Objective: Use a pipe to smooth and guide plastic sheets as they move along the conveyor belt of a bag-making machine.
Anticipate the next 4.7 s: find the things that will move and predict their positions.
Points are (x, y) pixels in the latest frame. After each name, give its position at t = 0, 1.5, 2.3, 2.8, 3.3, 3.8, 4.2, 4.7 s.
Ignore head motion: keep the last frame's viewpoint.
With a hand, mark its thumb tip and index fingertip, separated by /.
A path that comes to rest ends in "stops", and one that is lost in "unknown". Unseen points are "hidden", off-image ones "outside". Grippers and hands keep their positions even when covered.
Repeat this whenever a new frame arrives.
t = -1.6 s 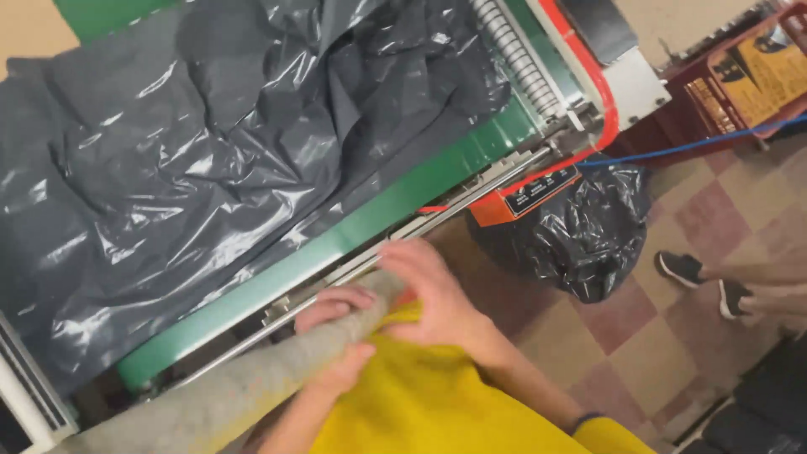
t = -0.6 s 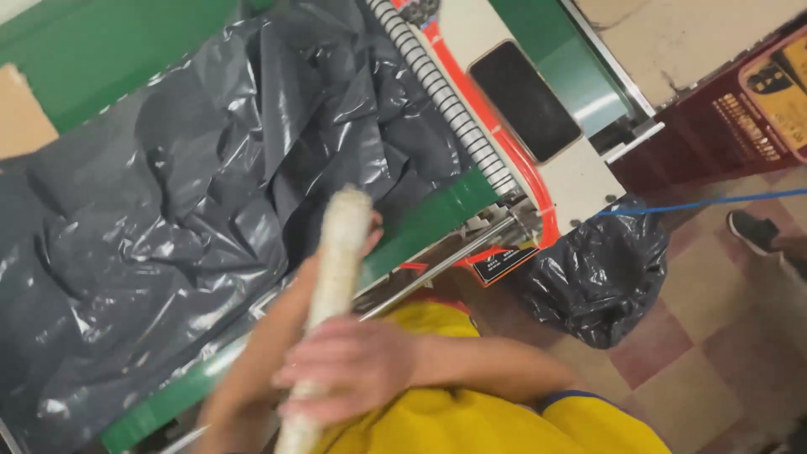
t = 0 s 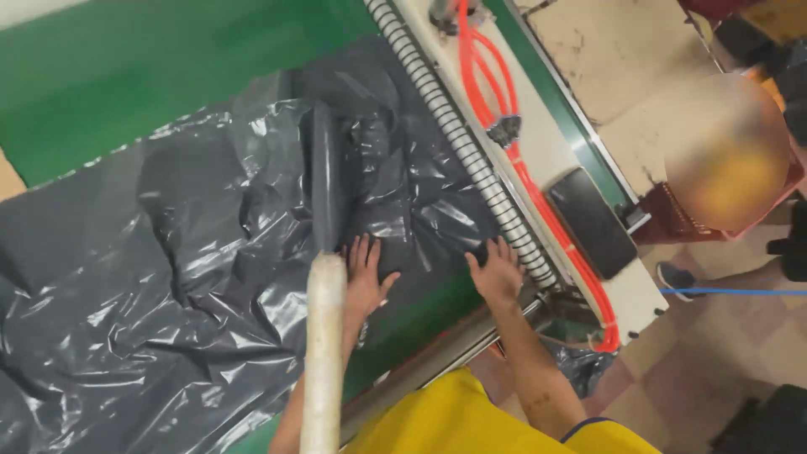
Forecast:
white wrapped pipe: (324, 378) (316, 407) (360, 390) (364, 375) (366, 371) (355, 379) (346, 395) (333, 407)
black plastic sheet: (233, 259) (229, 279) (228, 276) (233, 282) (241, 271) (224, 283) (210, 297) (214, 284)
left hand: (400, 275)/(378, 240) (411, 294)/(410, 257) (445, 304)/(456, 266) (448, 309)/(458, 279) (456, 307)/(458, 267) (436, 279)/(441, 262) (420, 288)/(411, 248) (410, 298)/(414, 271)
right hand: (465, 256)/(489, 242) (462, 220)/(475, 205) (408, 163)/(399, 148) (360, 112)/(375, 87) (363, 105)/(379, 75) (365, 151)/(371, 136) (419, 196)/(434, 175) (443, 220)/(462, 206)

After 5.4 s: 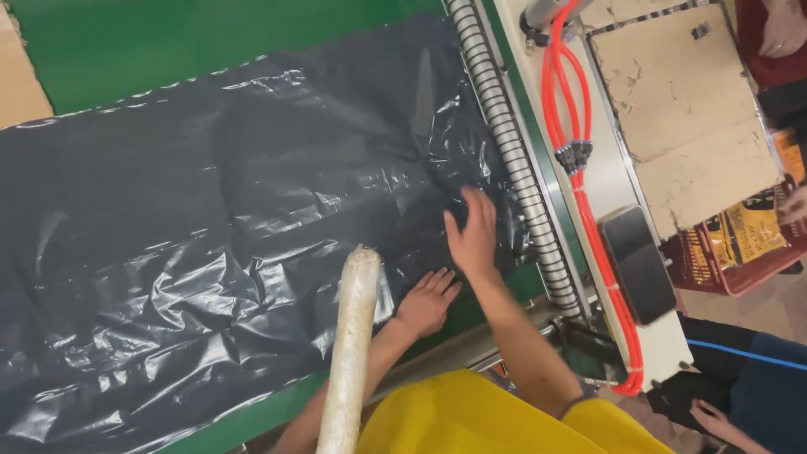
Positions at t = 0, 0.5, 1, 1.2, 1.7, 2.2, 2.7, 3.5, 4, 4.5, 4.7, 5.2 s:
white wrapped pipe: (347, 378) (334, 362) (350, 346) (353, 335) (349, 331) (340, 350) (323, 367) (326, 367) (327, 380) (377, 393) (371, 394) (274, 419)
black plastic sheet: (233, 240) (233, 219) (259, 197) (264, 191) (268, 182) (268, 192) (279, 192) (291, 190) (274, 203) (263, 238) stops
left hand: (444, 313)/(458, 285) (451, 302)/(463, 279) (467, 278)/(478, 259) (467, 272)/(478, 256) (465, 273)/(476, 250) (459, 284)/(466, 261) (448, 296)/(454, 272) (448, 291)/(454, 267) (445, 289)/(452, 268) (447, 339)/(450, 333) (445, 348)/(450, 341) outside
right hand: (445, 212)/(460, 189) (398, 95)/(422, 70) (404, 78)/(424, 48) (406, 75)/(427, 45) (404, 59)/(429, 34) (459, 152)/(491, 132) (467, 165)/(494, 144) (489, 222)/(524, 212) (487, 225)/(525, 216) (428, 323)/(418, 287) outside/(335, 394) (288, 413)/(280, 365)

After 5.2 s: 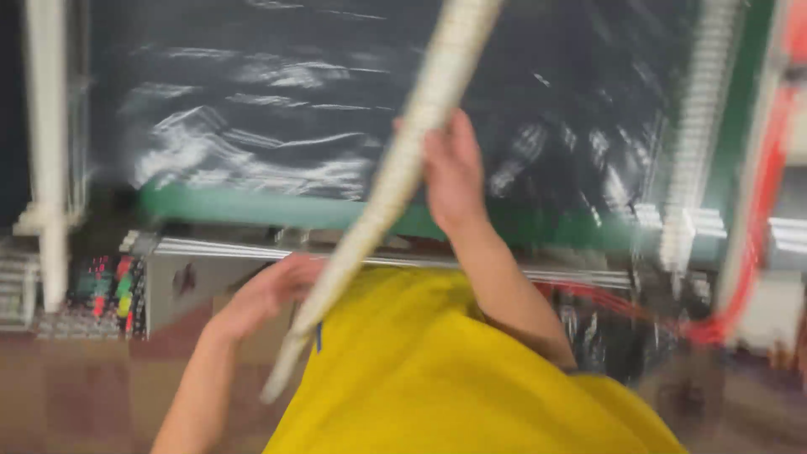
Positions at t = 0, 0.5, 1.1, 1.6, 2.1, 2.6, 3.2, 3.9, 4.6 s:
white wrapped pipe: (410, 151) (307, 90) outside outside (398, 19) (661, 89) outside outside outside
black plastic sheet: hidden hidden hidden hidden (271, 29) (388, 60) (443, 65) stops
left hand: (306, 290)/(329, 259) (306, 170)/(306, 140) (218, 131)/(207, 122) (75, 55)/(41, 47) (404, 42)/(386, 32) (661, 105)/(645, 107) (243, 2)/outside (206, 110)/(202, 89) (192, 154)/(185, 144)
right hand: (430, 146)/(438, 114) (534, 282)/(538, 282) (593, 311)/(613, 314) (596, 309)/(607, 303) (586, 326)/(604, 326) (561, 331)/(565, 325) (531, 307)/(535, 318) (199, 5)/outside (306, 21)/(322, 28)

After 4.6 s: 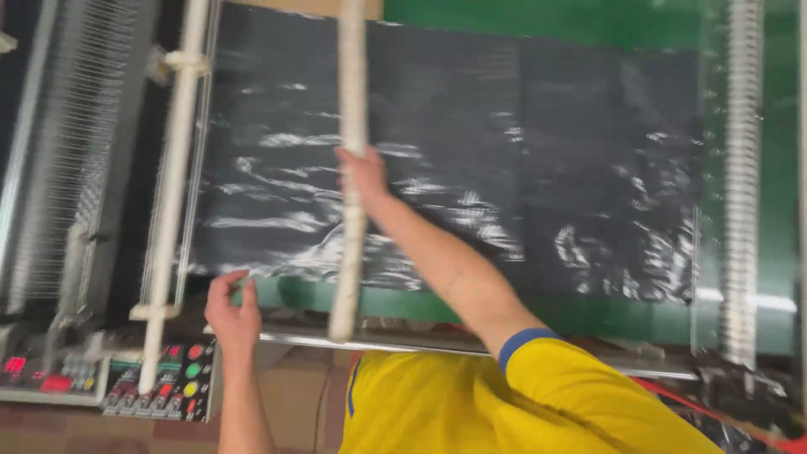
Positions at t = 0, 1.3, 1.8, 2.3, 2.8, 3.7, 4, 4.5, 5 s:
white wrapped pipe: (354, 126) (200, 256) (421, 123) (677, 130) (550, 137) (588, 137) (646, 150) (580, 166) (518, 156)
black plastic sheet: (340, 158) (435, 180) (435, 180) hidden hidden hidden hidden hidden hidden
black plastic sheet: hidden hidden (339, 162) (435, 164) (446, 151) hidden hidden hidden hidden
black plastic sheet: hidden hidden hidden hidden hidden (392, 160) (406, 161) (415, 163) (415, 163)
left hand: (251, 282)/(246, 274) (163, 250)/(181, 246) (356, 265)/(355, 254) (522, 283)/(536, 258) (523, 296)/(539, 267) (370, 300)/(376, 294) (528, 287)/(541, 269) (555, 319)/(564, 300) (436, 299)/(443, 293)
right hand: (342, 151)/(354, 153) (445, 268)/(446, 239) (429, 171)/(441, 173) (652, 169)/(669, 178) (560, 209)/(566, 201) (582, 195)/(594, 197) (624, 194)/(645, 195) (579, 253)/(595, 236) (512, 258)/(525, 245)

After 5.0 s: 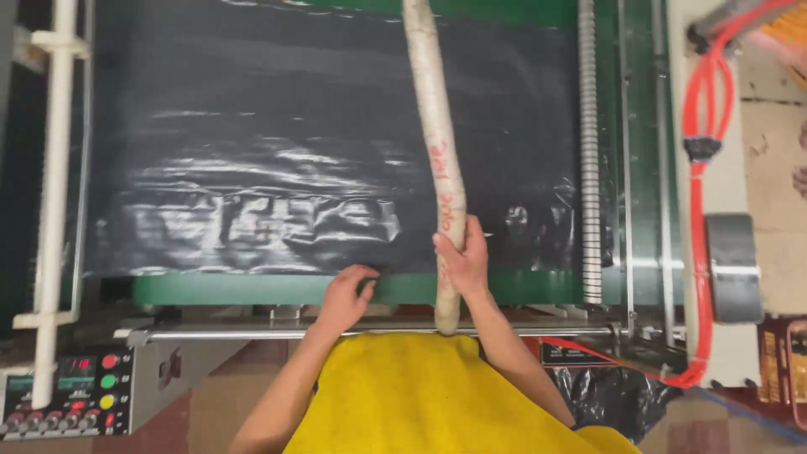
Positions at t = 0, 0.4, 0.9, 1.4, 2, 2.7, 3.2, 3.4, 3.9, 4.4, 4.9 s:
white wrapped pipe: (438, 139) (357, 152) (362, 135) (328, 135) (140, 115) (584, 136) (500, 82) (471, 106) (279, 129) (189, 136) (428, 117)
black plastic sheet: hidden hidden hidden hidden (169, 130) (322, 158) (365, 149) stops
left hand: (371, 283)/(378, 277) (265, 336)/(298, 303) (416, 450)/(459, 427) unknown
right hand: (437, 237)/(450, 225) (372, 247)/(385, 234) (369, 247)/(380, 246) (330, 220)/(344, 211) (142, 172)/(165, 159) (563, 171)/(577, 174) (497, 198)/(514, 183) (467, 201)/(484, 182) (281, 213)/(287, 192) (195, 216)/(215, 194) (434, 183)/(447, 175)

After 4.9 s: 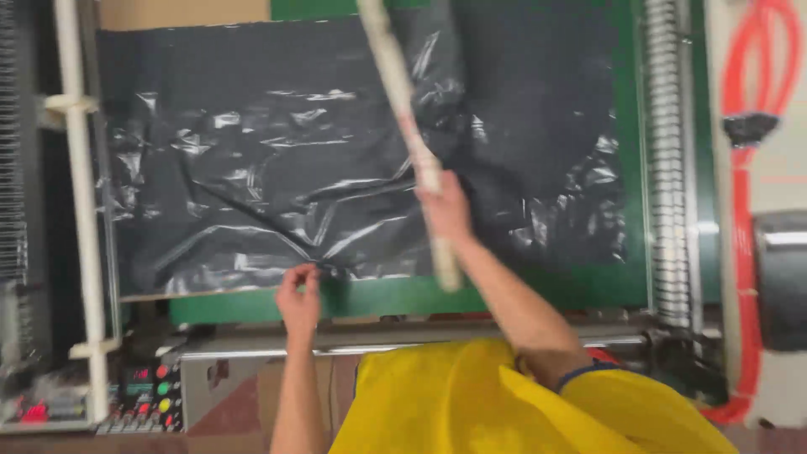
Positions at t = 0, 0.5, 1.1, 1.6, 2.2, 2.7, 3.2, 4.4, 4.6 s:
white wrapped pipe: (407, 120) (565, 129) (249, 169) (319, 127) (564, 113) (300, 136) (214, 153) (298, 152) (197, 171)
black plastic sheet: (277, 158) (341, 167) (291, 174) (291, 174) hidden hidden hidden hidden hidden
black plastic sheet: hidden hidden hidden (221, 173) (311, 167) (283, 167) (283, 167) hidden hidden
black plastic sheet: hidden hidden hidden hidden hidden hidden (158, 200) (170, 221) (170, 221)
left hand: (312, 273)/(314, 269) (455, 276)/(465, 253) (260, 275)/(260, 265) (235, 304)/(232, 298) (451, 279)/(456, 252) (286, 256)/(286, 247) (190, 275)/(187, 270) (415, 227)/(428, 222) (323, 277)/(321, 268)
right hand: (420, 189)/(437, 178) (539, 192)/(562, 184) (255, 249)/(252, 217) (338, 199)/(350, 189) (546, 203)/(574, 188) (320, 225)/(335, 193) (243, 220)/(264, 202) (320, 236)/(341, 195) (209, 245)/(226, 210)

